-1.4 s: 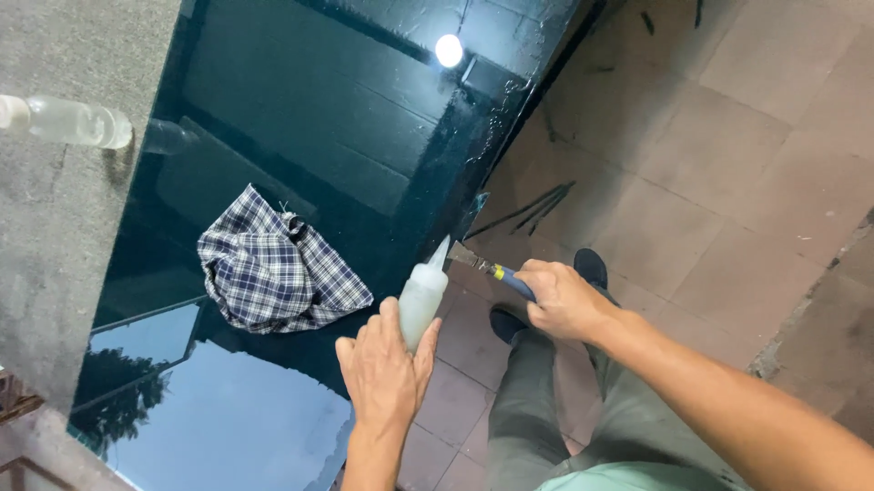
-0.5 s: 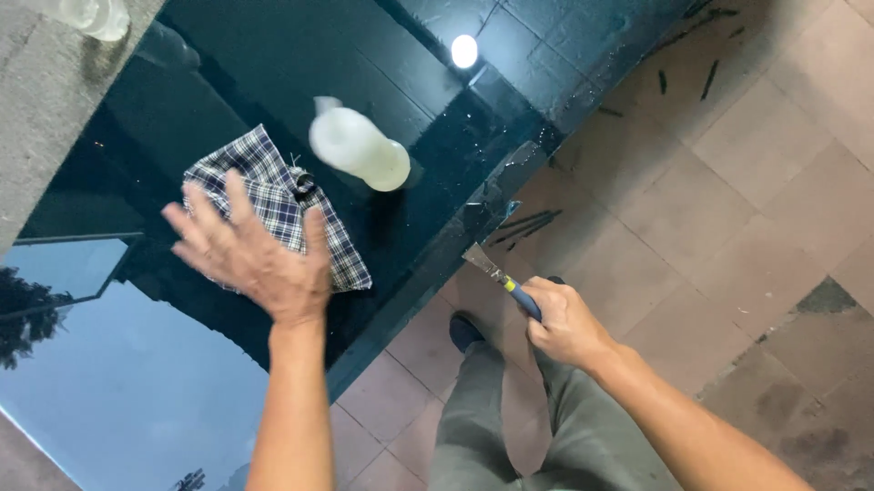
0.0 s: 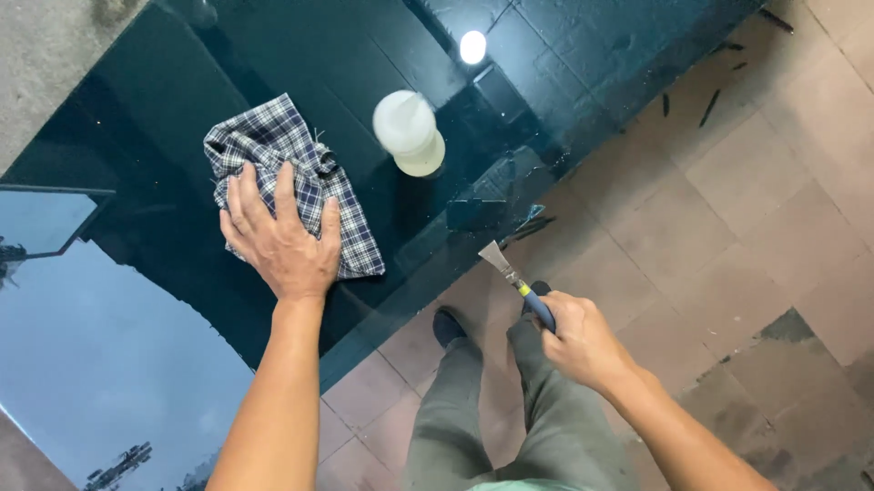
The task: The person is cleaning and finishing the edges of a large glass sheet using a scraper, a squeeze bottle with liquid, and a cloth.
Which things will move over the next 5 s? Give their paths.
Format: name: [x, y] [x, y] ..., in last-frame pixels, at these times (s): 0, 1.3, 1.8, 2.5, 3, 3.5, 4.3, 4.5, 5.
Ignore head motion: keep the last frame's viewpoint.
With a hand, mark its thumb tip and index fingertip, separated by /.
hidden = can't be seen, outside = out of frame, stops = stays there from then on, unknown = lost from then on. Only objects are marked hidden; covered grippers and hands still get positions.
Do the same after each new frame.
blue-handled flat-jaw pliers (scraper tool): [524, 291] [538, 286] [534, 285] [526, 281] [535, 284] stops
navy and white plaid cloth: [289, 184] [295, 184] [296, 181] [309, 174] [304, 177] [298, 180] [299, 179] stops
right hand: [551, 327]/[543, 335] [559, 322]/[549, 325] [550, 314]/[542, 319] [556, 317]/[545, 315] [562, 327]/[557, 333] [569, 330]/[568, 341] [574, 330]/[572, 342] stops

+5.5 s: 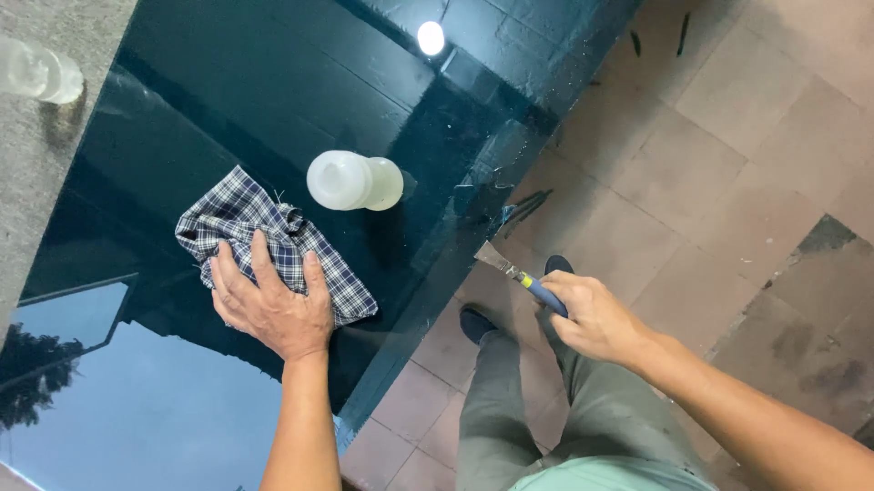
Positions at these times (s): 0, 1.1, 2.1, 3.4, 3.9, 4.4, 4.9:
blue-handled flat-jaw pliers (scraper tool): [527, 281] [527, 275] [491, 330] [491, 325] [491, 321] [491, 308] [499, 354]
navy and white plaid cloth: [269, 244] [272, 246] [255, 256] [262, 265] [258, 266] stops
right hand: [561, 313]/[540, 310] [556, 300]/[546, 304] [516, 357]/[514, 361] [508, 345]/[503, 353] [508, 344]/[505, 351] [506, 321]/[495, 324] [520, 395]/[511, 399]

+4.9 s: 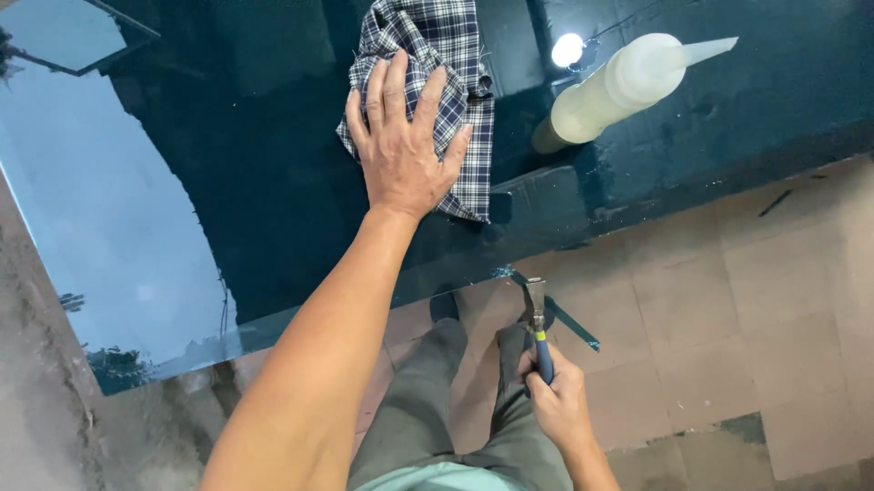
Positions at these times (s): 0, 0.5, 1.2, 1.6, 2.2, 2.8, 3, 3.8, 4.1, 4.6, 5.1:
translucent squeeze bottle with nozzle: [617, 87] [617, 87] [617, 87] [617, 87] [617, 87] [617, 87] [617, 87] [617, 87] [617, 87] [617, 87] [551, 104]
blue-handled flat-jaw pliers (scraper tool): [539, 336] [533, 359] [555, 373] [462, 334] [455, 333] [454, 333] [454, 334] [451, 336] [456, 333] [449, 331] [446, 325]
navy and white plaid cloth: [425, 98] [419, 98] [317, 188] [267, 150] [265, 153] [268, 148] [266, 147] [265, 144] [268, 142] [264, 165] [264, 165]
left hand: [467, 122]/[442, 70] [450, 123]/[435, 82] [332, 190]/[306, 164] [295, 153]/[262, 132] [298, 152]/[262, 129] [297, 153]/[261, 129] [296, 152]/[262, 129] [296, 152]/[262, 130] [296, 151]/[261, 127] [539, 182]/[459, 49] [570, 108]/[564, 57]
right hand: [534, 380]/[526, 378] [521, 413]/[507, 406] [557, 408]/[537, 380] [469, 388]/[452, 360] [463, 376]/[453, 379] [462, 371]/[452, 374] [464, 379]/[455, 383] [469, 392]/[451, 397] [465, 373]/[457, 377] [455, 368]/[455, 373] [455, 365]/[446, 356]

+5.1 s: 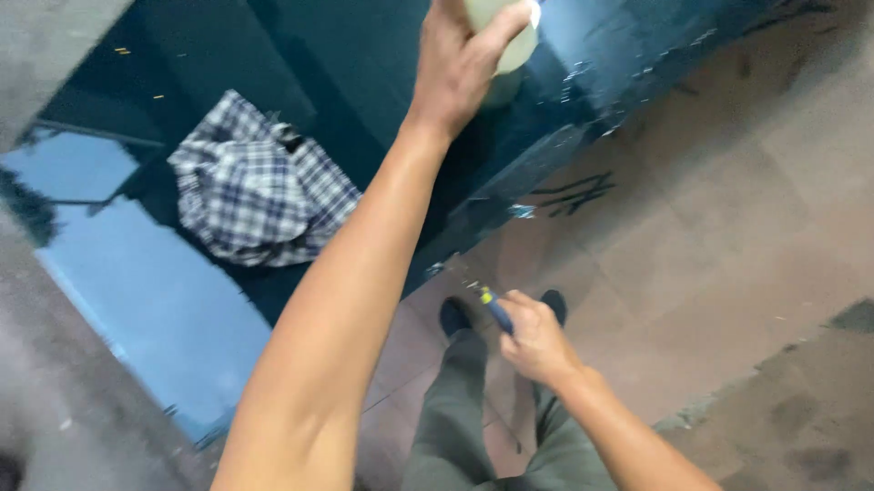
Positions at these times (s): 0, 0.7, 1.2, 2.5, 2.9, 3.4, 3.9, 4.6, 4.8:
translucent squeeze bottle with nozzle: [503, 27] [374, 323] [426, 279] [312, 359] [259, 316] [178, 298] [127, 280] stops
blue-handled flat-jaw pliers (scraper tool): [488, 297] [488, 293] [475, 291] [470, 354] [414, 365] [400, 361] [404, 364] [397, 377] [400, 376]
left hand: [522, 22]/outside [394, 348]/[357, 312] [432, 309]/[404, 266] [314, 385]/[298, 347] [286, 338]/[237, 304] [223, 287]/[142, 282] [170, 292]/[102, 298] [329, 240]/[279, 192] [332, 242]/[280, 192]
right hand: [510, 332]/[499, 327] [505, 318]/[500, 323] [486, 313]/[482, 318] [490, 402]/[469, 380] [424, 411]/[416, 381] [412, 402]/[408, 396] [417, 400]/[414, 405] [414, 417]/[414, 432] [422, 422]/[420, 432]

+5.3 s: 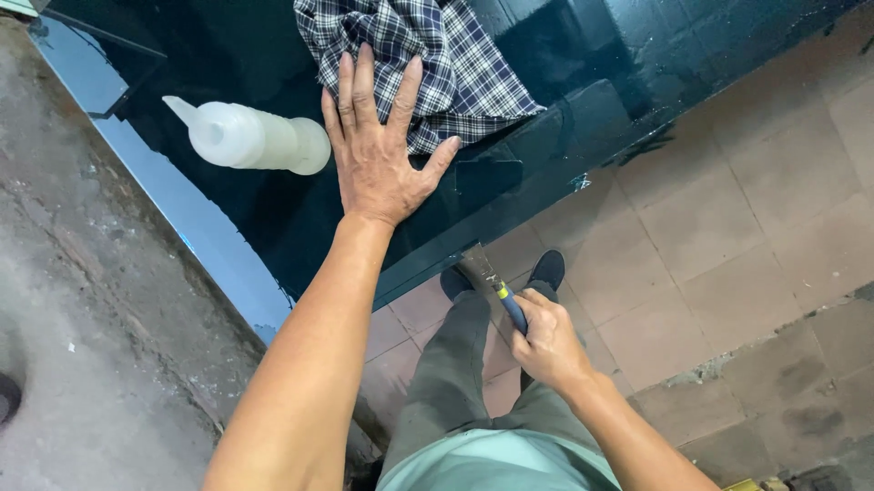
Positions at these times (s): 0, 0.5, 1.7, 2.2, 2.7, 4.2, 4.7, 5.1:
blue-handled flat-jaw pliers (scraper tool): [503, 293] [501, 294] [522, 280] [519, 281] [524, 279] [531, 274] [531, 271] [523, 265]
right hand: [520, 327]/[517, 332] [533, 345]/[528, 353] [533, 313]/[525, 313] [540, 319]/[542, 334] [556, 333]/[553, 342] [549, 307]/[540, 306] [546, 298]/[536, 299] [534, 284]/[522, 275]

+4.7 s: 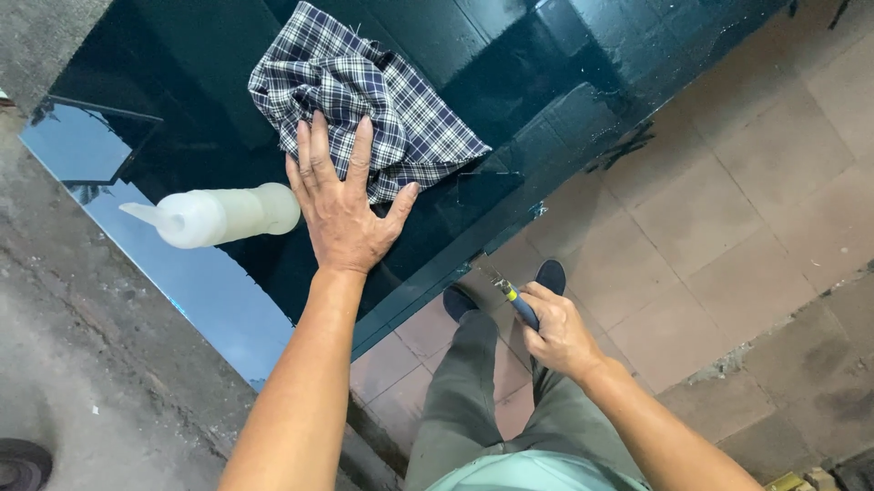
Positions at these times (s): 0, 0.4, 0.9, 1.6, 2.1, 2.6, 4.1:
blue-handled flat-jaw pliers (scraper tool): [512, 295] [505, 288] [501, 313] [560, 297] [435, 361] stops
navy and white plaid cloth: [358, 106] [358, 106] [358, 106] [370, 143] [341, 229] stops
left hand: [416, 182]/[367, 123] [414, 184]/[367, 123] [411, 187]/[364, 125] [389, 188]/[359, 181] [344, 262]/[341, 239] [353, 262]/[344, 235] [352, 264]/[348, 235]
right hand: [530, 320]/[521, 322] [518, 305]/[505, 299] [518, 344]/[509, 347] [576, 343]/[558, 326] [450, 406]/[433, 382] [444, 391]/[449, 404] [441, 380]/[436, 389]

